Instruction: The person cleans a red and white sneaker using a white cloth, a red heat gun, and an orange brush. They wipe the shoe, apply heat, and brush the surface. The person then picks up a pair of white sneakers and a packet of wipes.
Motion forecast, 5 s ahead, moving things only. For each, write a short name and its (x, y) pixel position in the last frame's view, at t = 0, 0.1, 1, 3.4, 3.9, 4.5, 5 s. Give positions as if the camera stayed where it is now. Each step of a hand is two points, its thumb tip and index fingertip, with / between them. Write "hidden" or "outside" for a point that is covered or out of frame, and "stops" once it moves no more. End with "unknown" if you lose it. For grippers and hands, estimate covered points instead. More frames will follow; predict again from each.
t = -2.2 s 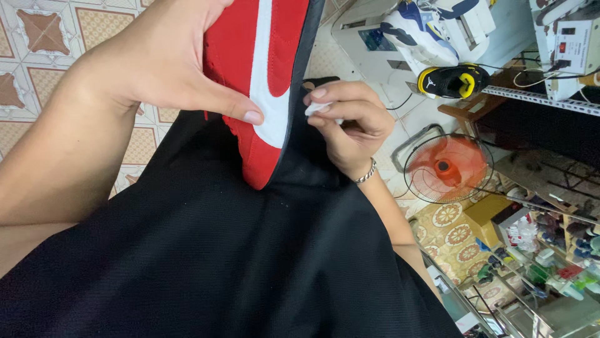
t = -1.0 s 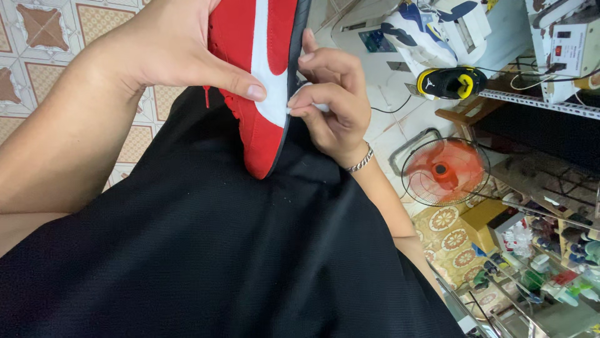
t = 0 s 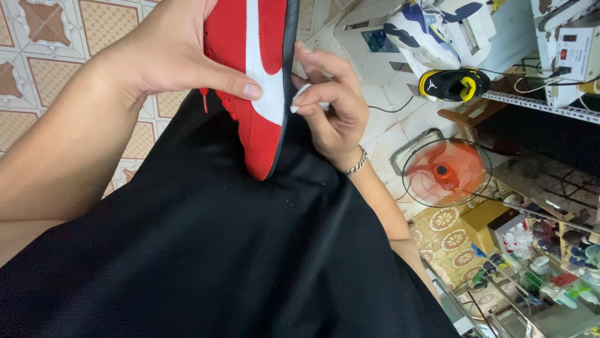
red sneaker with white stripe (right foot): (253, 68) (253, 67) (235, 71) outside hidden hidden hidden
small white cloth: (302, 98) (298, 100) (276, 132) (590, 170) outside outside outside
left hand: (253, 95)/(266, 23) (255, 94)/(268, 31) (242, 70)/(254, 29) outside outside outside outside
right hand: (298, 104)/(300, 100) (291, 108)/(294, 102) (261, 160)/(265, 150) (597, 172)/(593, 166) outside outside outside

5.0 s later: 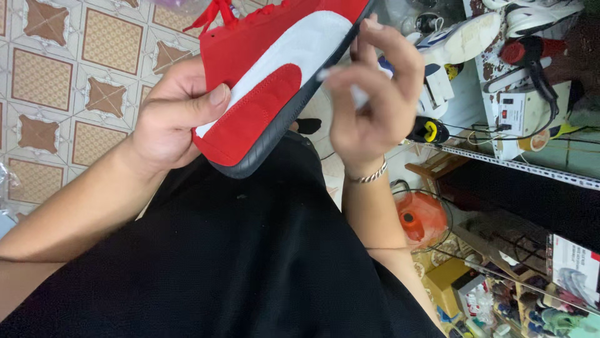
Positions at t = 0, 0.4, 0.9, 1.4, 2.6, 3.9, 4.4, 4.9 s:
red sneaker with white stripe (left foot): (272, 80) (252, 73) (242, 75) (216, 71) (234, 111) (257, 131) stops
small white cloth: (349, 90) (319, 98) (302, 104) (259, 152) (301, 58) (295, 132) (295, 148) (329, 153)
left hand: (222, 93)/(255, 74) (216, 95)/(241, 71) (218, 90)/(239, 67) (188, 51)/(218, 40) (207, 30)/(232, 32) (267, 92)/(275, 81) (272, 91)/(280, 86) (262, 89)/(270, 83)
right hand: (327, 78)/(330, 77) (303, 81)/(301, 82) (280, 88)/(280, 93) (240, 142)/(248, 140) (273, 55)/(282, 50) (277, 151)/(282, 150) (273, 165)/(281, 166) (315, 156)/(316, 154)

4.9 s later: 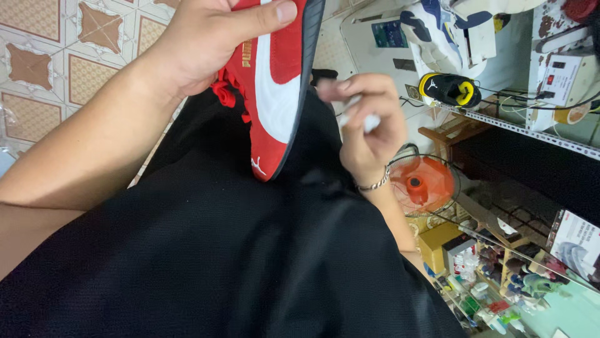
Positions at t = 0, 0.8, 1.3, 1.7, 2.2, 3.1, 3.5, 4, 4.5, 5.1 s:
red sneaker with white stripe (left foot): (272, 77) (278, 78) (282, 79) (288, 79) (281, 77) (249, 82) (240, 89) (258, 76) (279, 56) (304, 29)
small white cloth: (361, 115) (326, 106) (340, 95) (332, 99) (336, 99) (298, 121) (289, 127) (322, 101) (351, 76) (462, 84)
left hand: (284, 19)/(292, 11) (283, 99)/(303, 4) (291, 104)/(316, 20) (291, 105)/(320, 12) (286, 99)/(307, 6) (255, 70)/(262, 25) (248, 61)/(248, 49) (246, 90)/(247, 71) (278, 56)/(275, 49) (300, 44)/(305, 30)
right hand: (343, 116)/(344, 114) (312, 99)/(324, 95) (314, 101)/(314, 105) (331, 94)/(340, 95) (308, 112)/(314, 113) (276, 141)/(279, 140) (271, 150)/(274, 149) (305, 100)/(312, 99) (330, 84)/(341, 83) (460, 79)/(462, 73)

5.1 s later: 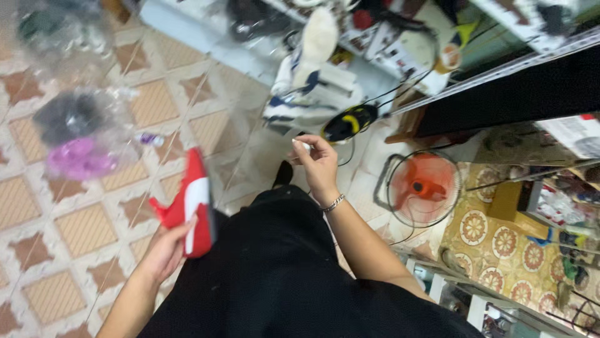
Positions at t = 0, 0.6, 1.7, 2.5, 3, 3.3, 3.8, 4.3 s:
red sneaker with white stripe (left foot): (190, 207) (221, 139) (178, 161) (199, 158) (190, 163) (197, 169) (196, 165) (199, 169)
small white cloth: (303, 146) outside hidden hidden hidden hidden hidden hidden
red and black heat gun (hair dryer): (373, 15) (373, 15) (362, 68) (325, 138) (326, 126) (326, 132) (314, 135) (310, 137)
left hand: (192, 219)/(195, 203) (244, 159)/(224, 137) (187, 176)/(173, 163) (158, 170)/(187, 154) (161, 173)/(179, 163) (164, 178)/(180, 168) (162, 175)/(181, 168) (182, 176)/(191, 168)
right hand: (298, 146)/(297, 140) outside (375, 91)/(385, 79) (335, 157)/(331, 155) (336, 146)/(331, 135) (338, 151)/(331, 132) (325, 151)/(317, 140) (323, 154)/(313, 144)

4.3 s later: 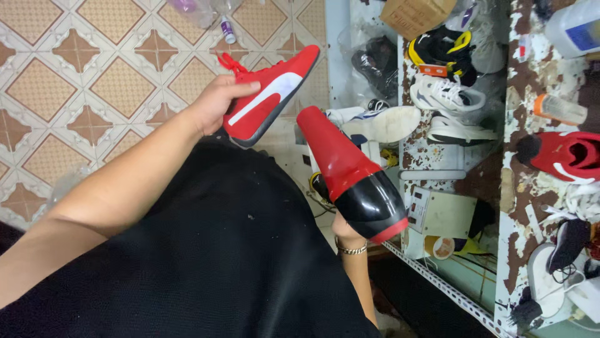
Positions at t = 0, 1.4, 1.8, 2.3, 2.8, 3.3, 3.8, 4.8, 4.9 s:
red sneaker with white stripe (left foot): (267, 96) (274, 96) (278, 86) (265, 77) (277, 86) (277, 87) (278, 80) (252, 94) (251, 95)
red and black heat gun (hair dryer): (354, 178) (356, 160) (361, 163) (350, 174) (368, 145) (365, 145) (367, 148) (344, 147) (343, 148)
left hand: (254, 84)/(264, 88) (239, 64)/(268, 83) (247, 83)/(249, 95) (246, 87)/(260, 89) (253, 97)/(266, 102) (255, 96)/(268, 98) (263, 114)/(258, 119) (248, 139)/(246, 130) (247, 139)/(246, 130)
right hand: (342, 198)/(346, 184) (344, 184)/(344, 180) (349, 184)/(351, 180) (339, 192)/(343, 184) (351, 170)/(353, 163) (350, 170)/(348, 169) (355, 172)/(353, 169) (342, 175)/(343, 172) (340, 174)/(342, 171)

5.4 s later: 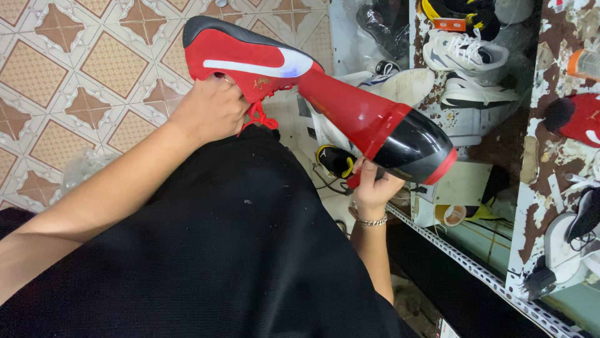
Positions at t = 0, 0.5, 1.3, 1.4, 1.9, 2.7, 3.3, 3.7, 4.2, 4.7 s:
red sneaker with white stripe (right foot): (577, 118) (577, 118) (577, 118) (577, 118) (577, 118) (577, 118) (594, 106) (570, 101) (397, 73) (354, 66)
red sneaker with white stripe (left foot): (248, 64) (248, 64) (258, 63) (261, 63) (277, 57) outside outside stops
red and black heat gun (hair dryer): (380, 129) (370, 124) (388, 134) (397, 138) (371, 141) (431, 258) (406, 231) (432, 245) (461, 208) (447, 212)
left hand: (241, 110)/(237, 105) (242, 114)/(235, 111) (251, 115)/(245, 111) (251, 115)/(248, 110) (268, 105)/(273, 99) (595, 236)/(581, 226) outside (567, 130)/outside (389, 126)/(425, 69) (316, 124)/(341, 84)
right hand: (371, 155)/(370, 151) (362, 153)/(367, 147) (378, 160)/(375, 159) (384, 164)/(383, 162) (348, 173)/(369, 159) (407, 251)/(407, 249) (384, 235)/(383, 238) (412, 249)/(419, 243) (432, 223)/(435, 214) (417, 229)/(429, 209)

